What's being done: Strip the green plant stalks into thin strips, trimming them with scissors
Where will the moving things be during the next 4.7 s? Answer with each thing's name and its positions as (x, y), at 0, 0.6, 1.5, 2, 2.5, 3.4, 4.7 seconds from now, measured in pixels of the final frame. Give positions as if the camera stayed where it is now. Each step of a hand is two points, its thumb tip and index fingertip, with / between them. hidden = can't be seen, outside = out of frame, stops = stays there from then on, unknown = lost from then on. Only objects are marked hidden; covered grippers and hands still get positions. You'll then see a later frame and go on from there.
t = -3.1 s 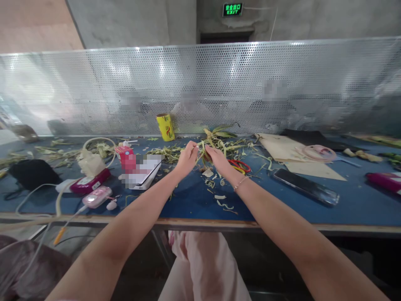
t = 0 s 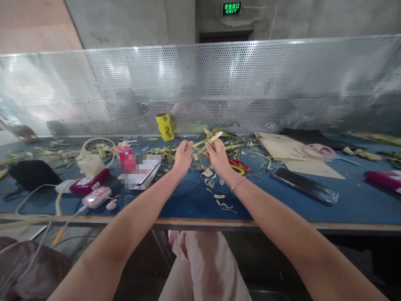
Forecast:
pale green plant stalk strip: (207, 144) (208, 150) (193, 151) (194, 152) (199, 152) (203, 158) (202, 157)
right hand: (205, 143)/(207, 144) (207, 144)/(209, 152) (214, 146)/(209, 146) (200, 160)/(197, 156) (202, 155)/(199, 156) (205, 155)/(203, 155) (202, 156)/(199, 156)

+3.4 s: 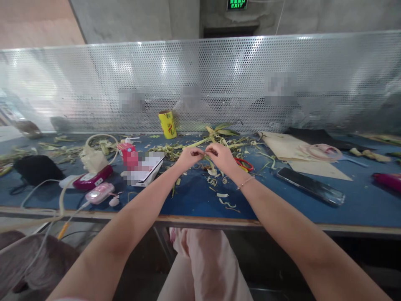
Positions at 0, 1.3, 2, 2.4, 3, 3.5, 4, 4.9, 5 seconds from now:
right hand: (207, 153)/(205, 153) (205, 154)/(202, 154) (210, 149)/(210, 159) (209, 150)/(208, 155) (206, 149)/(202, 148) (205, 151)/(206, 155) (207, 156)/(208, 156) stops

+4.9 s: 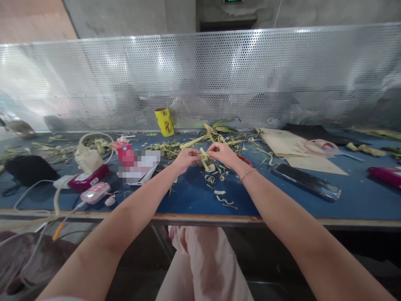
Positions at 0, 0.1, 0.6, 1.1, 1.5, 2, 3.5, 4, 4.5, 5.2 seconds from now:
pale green plant stalk strip: (204, 158) (204, 158) (204, 157) (205, 154) (206, 150) (206, 149) (202, 145) (201, 144) (202, 145) (204, 150)
left hand: (203, 158)/(201, 155) (203, 157)/(201, 154) (203, 155)/(201, 153) (205, 152)/(201, 150) (206, 149)/(202, 149) (206, 149)/(202, 147) (204, 147)/(201, 147) (203, 147)/(199, 147) (204, 147)/(201, 146) (204, 150)/(202, 151)
right hand: (207, 154)/(209, 153) (207, 153)/(209, 153) (205, 153)/(207, 153) (205, 148)/(205, 148) (207, 143)/(207, 143) (208, 141)/(207, 142) (210, 145)/(204, 142) (204, 148)/(205, 149) (205, 151)/(206, 152) (206, 151)/(208, 154)

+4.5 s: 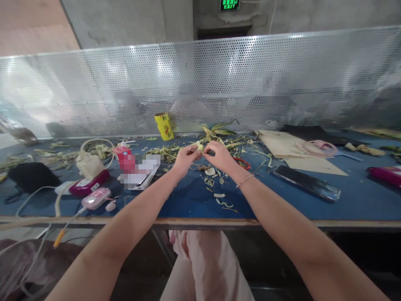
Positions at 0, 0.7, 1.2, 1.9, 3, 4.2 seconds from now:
left hand: (203, 151)/(200, 149) (203, 154)/(201, 154) (205, 153)/(203, 153) (203, 149)/(200, 153) (194, 145)/(192, 147) (199, 148)/(197, 149)
right hand: (204, 154)/(205, 155) (205, 155)/(207, 157) (205, 153)/(208, 157) (203, 152)/(206, 156) (203, 158)/(201, 153) (204, 149)/(202, 148)

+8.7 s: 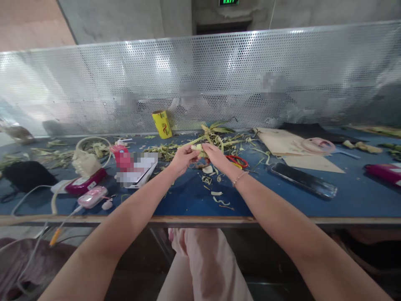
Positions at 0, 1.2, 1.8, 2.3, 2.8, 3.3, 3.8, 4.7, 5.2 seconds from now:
pale green plant stalk strip: (198, 149) (201, 152) (203, 154) (202, 157) (201, 151) (202, 153) (197, 154) (195, 148) (197, 147)
left hand: (202, 151)/(199, 150) (202, 153)/(198, 153) (202, 154)/(201, 152) (204, 157)/(202, 155) (204, 153)/(201, 149) (203, 151)/(199, 153) (195, 148)/(195, 152) (189, 141)/(188, 148) (185, 141)/(185, 146)

